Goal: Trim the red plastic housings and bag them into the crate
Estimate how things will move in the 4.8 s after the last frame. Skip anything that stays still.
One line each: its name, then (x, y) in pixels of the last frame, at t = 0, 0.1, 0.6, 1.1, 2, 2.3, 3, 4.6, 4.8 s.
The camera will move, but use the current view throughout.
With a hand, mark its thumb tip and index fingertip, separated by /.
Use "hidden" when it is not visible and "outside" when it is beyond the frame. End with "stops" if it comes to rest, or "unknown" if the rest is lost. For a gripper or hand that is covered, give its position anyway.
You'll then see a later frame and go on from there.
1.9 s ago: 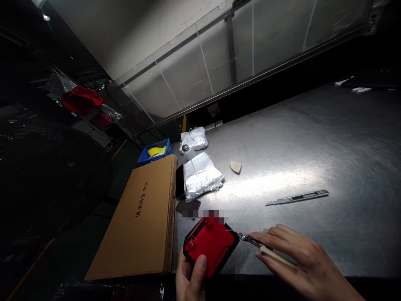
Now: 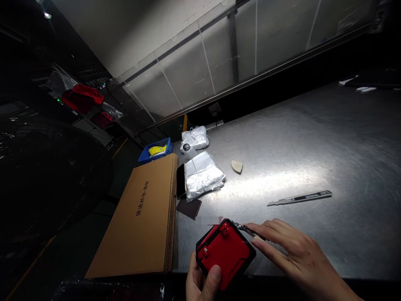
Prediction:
red and black plastic housing: hidden hidden hidden (228, 253) (231, 255) (236, 261) (236, 265) (230, 251) (231, 254)
beige-handled flush cutters: (257, 236) (257, 237) (256, 234) (258, 233) (239, 225) stops
slim utility knife: (302, 198) (302, 198) (302, 198) (302, 198) (302, 198) (302, 198) (302, 198) (307, 241) (314, 249)
right hand: (255, 239)/(243, 229) (255, 240)/(244, 232) (256, 241)/(246, 228) (257, 239)/(248, 229) (253, 226)/(240, 224) (245, 233)/(237, 232) (252, 237)/(241, 234) (298, 237)/(281, 223) (283, 245)/(270, 241)

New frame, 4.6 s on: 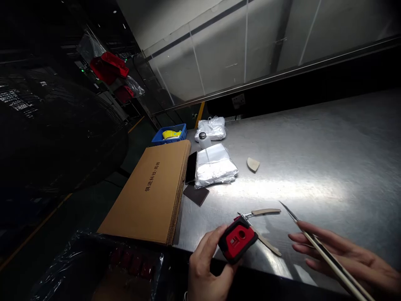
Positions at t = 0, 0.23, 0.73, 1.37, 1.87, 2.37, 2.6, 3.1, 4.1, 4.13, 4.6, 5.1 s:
red and black plastic housing: (237, 240) (237, 243) (238, 249) (241, 259) (240, 254) (237, 251) (242, 255) (242, 257) (239, 251) (239, 252) (243, 259) (238, 256)
slim utility knife: (323, 251) (338, 260) (308, 261) (324, 267) (324, 226) (315, 217) stops
left hand: (233, 256)/(227, 227) (233, 259)/(229, 230) (236, 267)/(231, 237) (238, 277)/(229, 240) (224, 262)/(230, 241) (247, 287)/outside (247, 288)/outside (243, 293)/outside unknown
right hand: (314, 245)/(295, 227) (301, 248)/(283, 241) (268, 257)/(251, 247) (298, 264)/(294, 275) (343, 228)/(308, 205) (282, 285)/(254, 263) (293, 293)/outside (289, 284)/(274, 297) (250, 260)/(242, 232) (250, 262)/(243, 233) (261, 271)/(251, 240) (252, 268)/(246, 239)

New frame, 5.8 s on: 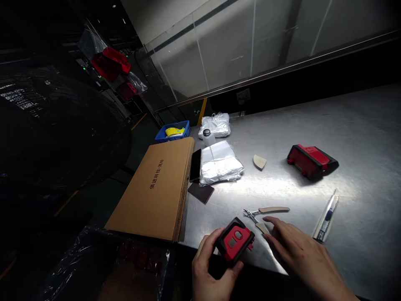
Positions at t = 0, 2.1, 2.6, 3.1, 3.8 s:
red and black plastic housing: (235, 242) (242, 212) (242, 212) (247, 172) (231, 177)
left hand: (234, 261)/(221, 231) (218, 150)/(219, 152) (229, 161)/(227, 162) (214, 151)/(217, 154) (226, 152)/(224, 160)
right hand: (269, 231)/(265, 220) (236, 166)/(236, 168) unknown

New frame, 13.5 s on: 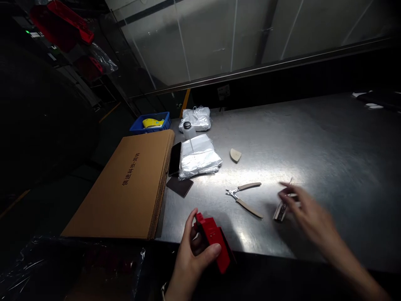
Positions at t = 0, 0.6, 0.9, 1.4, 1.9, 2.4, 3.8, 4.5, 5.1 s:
slim utility knife: (283, 203) (256, 212) (248, 220) (244, 219) (250, 215) (245, 218) (245, 216) (248, 211) (246, 218)
left hand: (216, 240)/(196, 211) (218, 239)/(202, 215) stops
right hand: (274, 197)/(275, 187) (264, 215)/(255, 209) (245, 232)/(230, 226) (245, 232)/(228, 226) (251, 229)/(227, 221) (246, 229)/(229, 224) (243, 229)/(228, 223) (245, 225)/(228, 220) (243, 230)/(227, 225)

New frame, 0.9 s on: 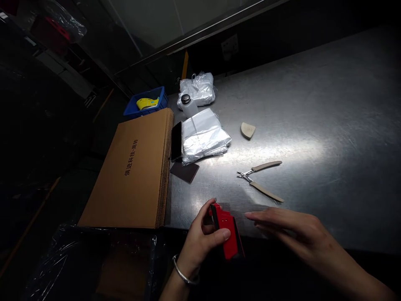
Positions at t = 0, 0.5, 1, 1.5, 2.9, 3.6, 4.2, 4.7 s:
slim utility knife: (276, 222) (269, 218) (280, 215) (271, 218) (271, 215) (275, 207) (272, 217) (324, 180)
left hand: (230, 230)/(214, 200) (229, 231)/(213, 201) (230, 230)/(213, 201) (230, 230)/(214, 201) (230, 230)/(214, 201) (229, 230)/(214, 200) (230, 230)/(214, 200) (224, 222)/(211, 200)
right hand: (265, 224)/(246, 218) (264, 223)/(242, 217) (273, 222)/(242, 213) (266, 220)/(244, 216) (262, 220)/(243, 215) (265, 215)/(243, 211) (262, 220)/(242, 216) (294, 186)/(286, 169)

